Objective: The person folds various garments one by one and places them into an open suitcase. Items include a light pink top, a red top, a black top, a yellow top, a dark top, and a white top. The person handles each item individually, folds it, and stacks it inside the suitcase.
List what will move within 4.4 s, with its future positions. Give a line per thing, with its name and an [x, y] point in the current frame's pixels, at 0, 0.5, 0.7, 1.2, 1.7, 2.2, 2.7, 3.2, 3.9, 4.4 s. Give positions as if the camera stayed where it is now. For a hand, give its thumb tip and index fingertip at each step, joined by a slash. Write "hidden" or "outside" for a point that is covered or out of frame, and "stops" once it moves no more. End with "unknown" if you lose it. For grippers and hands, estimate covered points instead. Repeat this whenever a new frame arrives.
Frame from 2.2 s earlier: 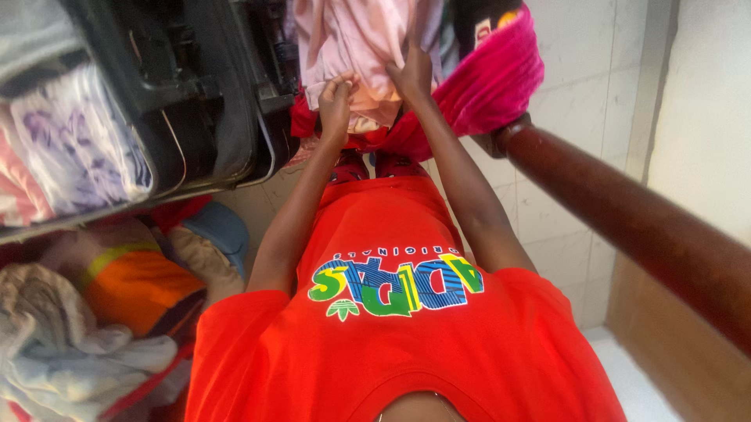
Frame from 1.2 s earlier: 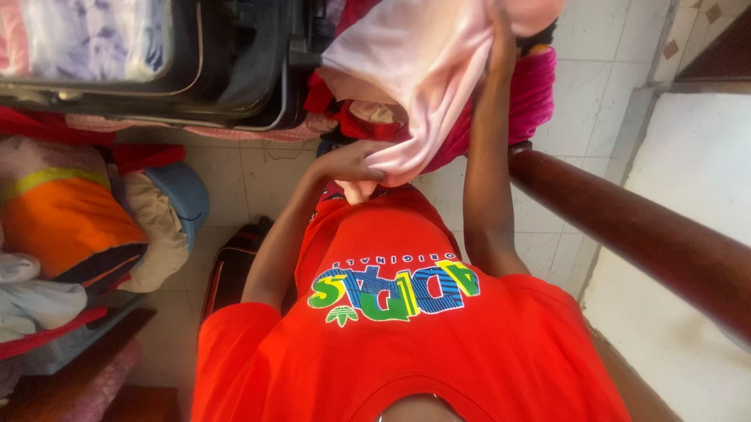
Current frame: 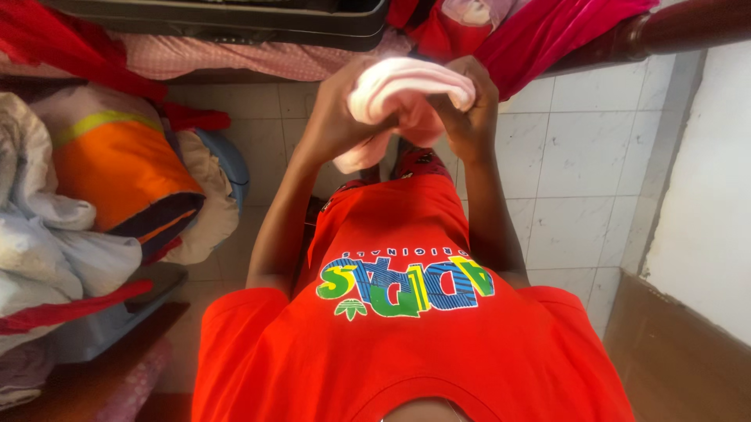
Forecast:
light pink sweatshirt: [405, 96] [412, 129] [420, 114] [428, 117] [399, 137] [391, 96] [365, 112] [388, 119] [379, 124] [372, 125]
left hand: [397, 121]/[387, 70] [390, 131]/[362, 126] [411, 140]/[392, 131] [346, 102]/[348, 98] [324, 152]/[326, 144] [370, 113]/[377, 111] [374, 135]/[327, 85] [380, 115]/[382, 90] [358, 133]/[368, 117] [367, 124]/[362, 94]
right hand: [426, 92]/[442, 83] [444, 126]/[446, 112] [440, 127]/[440, 119] [485, 120]/[496, 97] [495, 131]/[500, 123] [421, 97]/[418, 94] [392, 124]/[384, 111] [431, 115]/[422, 90] [411, 83]/[400, 69] [388, 136]/[387, 117]

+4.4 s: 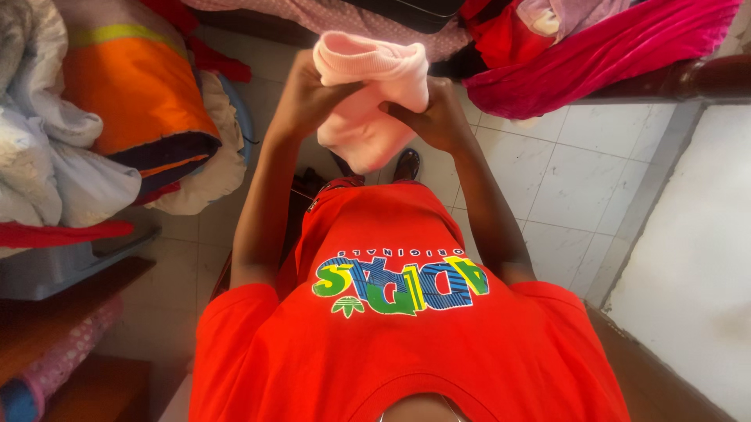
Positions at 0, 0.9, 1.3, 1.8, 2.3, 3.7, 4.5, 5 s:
light pink sweatshirt: [370, 96] [417, 92] [382, 98] [350, 75] [309, 87] outside outside outside
left hand: [365, 94]/[366, 62] [391, 132]/[388, 101] [354, 84]/[355, 74] [347, 140]/[343, 107] [277, 97]/[271, 52] unknown
right hand: [383, 111]/[386, 92] [438, 57]/[447, 39] [400, 120]/[399, 101] [383, 73]/[390, 43] [303, 9]/outside outside outside outside

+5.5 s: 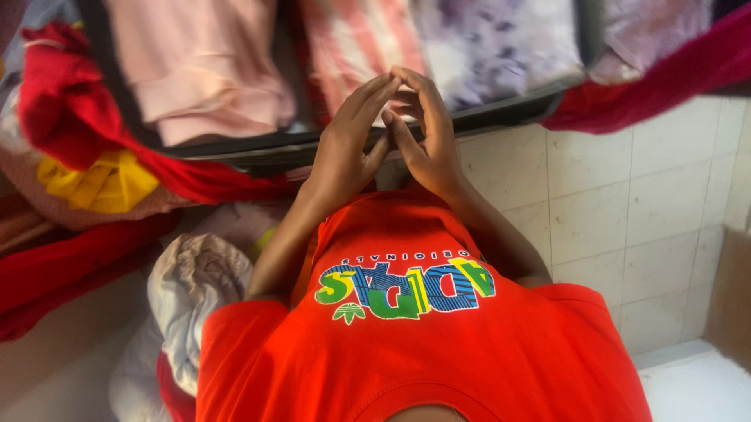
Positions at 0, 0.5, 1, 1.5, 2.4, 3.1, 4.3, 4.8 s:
pink satin top with dark piping: [651, 35] [651, 35] [651, 35] outside outside outside outside outside
left hand: [386, 137]/[393, 78] [532, 132]/[550, 99] [562, 113]/[566, 80] [556, 76]/[547, 72] outside [597, 35]/[593, 36] [616, 175]/[629, 167] [609, 209]/[627, 165]
right hand: [388, 116]/[397, 71] [532, 118]/[538, 93] [578, 79]/[555, 79] [604, 36]/[584, 47] [664, 30]/[652, 25] [641, 4]/[623, 1] [709, 132]/[690, 96] [654, 185]/[628, 176]

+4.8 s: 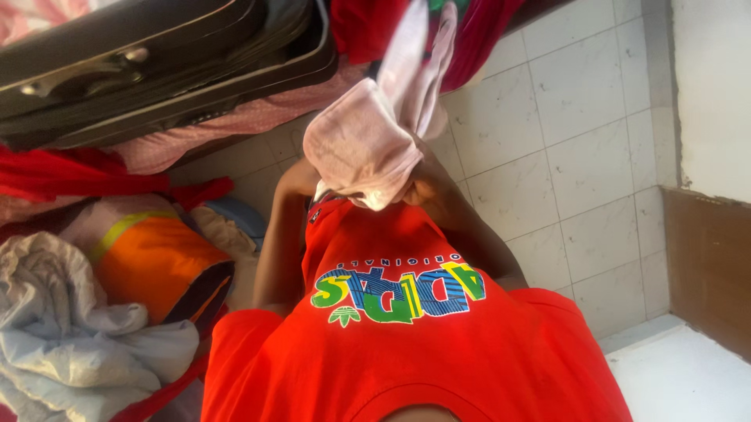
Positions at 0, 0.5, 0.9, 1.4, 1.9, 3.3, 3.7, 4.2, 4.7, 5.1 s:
pink satin top with dark piping: [370, 138] [255, 178] [175, 148] [95, 150] [145, 137] [167, 138] [164, 113] [124, 144] [166, 97] [125, 109]
left hand: [346, 185]/[362, 139] [260, 181]/[258, 146] [193, 188]/[196, 163] [194, 205]/[187, 155] [137, 169]/[161, 161] [204, 161]/[192, 108] [181, 144]/[174, 128] [133, 178]/[124, 151] [183, 115]/[163, 104] [179, 152]/[144, 117]
right hand: [377, 158]/[367, 150] [276, 207]/[273, 178] [200, 170]/[224, 126] [151, 184]/[162, 157] [253, 137]/[244, 133] [241, 159]/[225, 122] [283, 115]/[278, 101] [261, 161]/[264, 148] [246, 108]/[260, 87] [201, 118]/[201, 91]

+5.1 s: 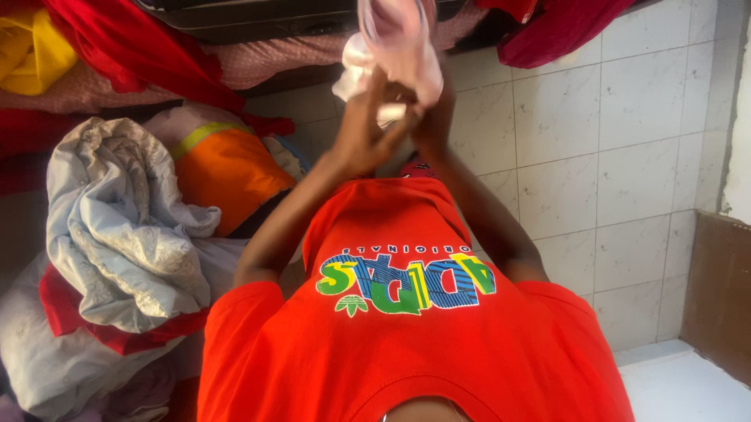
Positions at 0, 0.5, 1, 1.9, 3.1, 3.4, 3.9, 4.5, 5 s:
pink satin top with dark piping: [393, 56] [413, 66] [431, 65] [415, 82] [376, 87] [366, 89] [391, 72] outside outside
left hand: [415, 108]/[395, 68] [381, 120]/[367, 68] [317, 92]/[331, 85] [388, 88]/[395, 78] [338, 87]/[328, 30] [320, 63]/[314, 55] [261, 74]/[297, 66] [210, 70]/[239, 39] [183, 3]/outside
right hand: [406, 78]/[401, 51] [467, 57]/[466, 16] [497, 46]/[509, 10] [472, 7]/outside [410, 98]/[392, 70] [397, 140]/[390, 96] [427, 107]/[415, 62] outside [351, 26]/[342, 28]

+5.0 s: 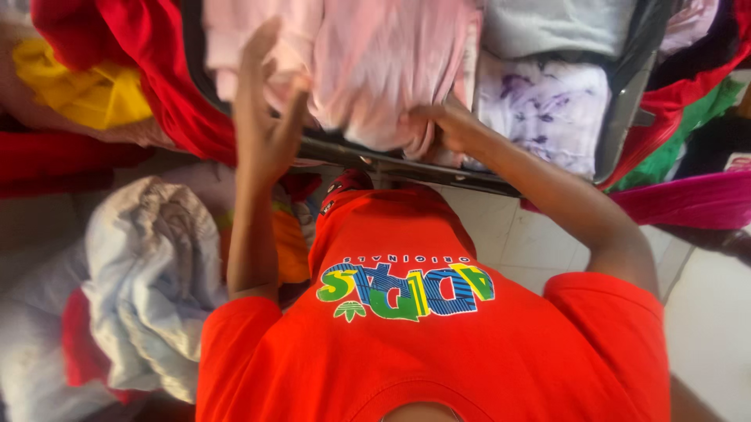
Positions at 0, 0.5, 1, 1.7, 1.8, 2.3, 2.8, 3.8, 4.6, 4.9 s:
pink satin top with dark piping: [393, 73] [380, 53] [376, 22] [364, 9] stops
red garment with white stripes: [681, 105] [681, 105] [681, 105] [681, 105] [681, 105] [577, 90] [615, 89] [618, 125] [516, 191] [522, 228]
left hand: [314, 86]/[276, 29] [387, 125]/[395, 38] [389, 59]/outside [429, 78]/[432, 43] [464, 94]/[474, 60] [578, 130]/[572, 98] [574, 57]/[567, 63] [569, 119]/[574, 128] [471, 179]/[488, 179] [468, 189]/[484, 188]
right hand: [419, 110]/[410, 108] [424, 117]/[423, 116] [373, 57]/[401, 2] [414, 104]/[422, 62] [450, 110]/[456, 80] [573, 79]/[600, 86] [618, 130]/[624, 110] [595, 152]/[587, 147] [563, 222]/[551, 212] [570, 227]/[557, 205]

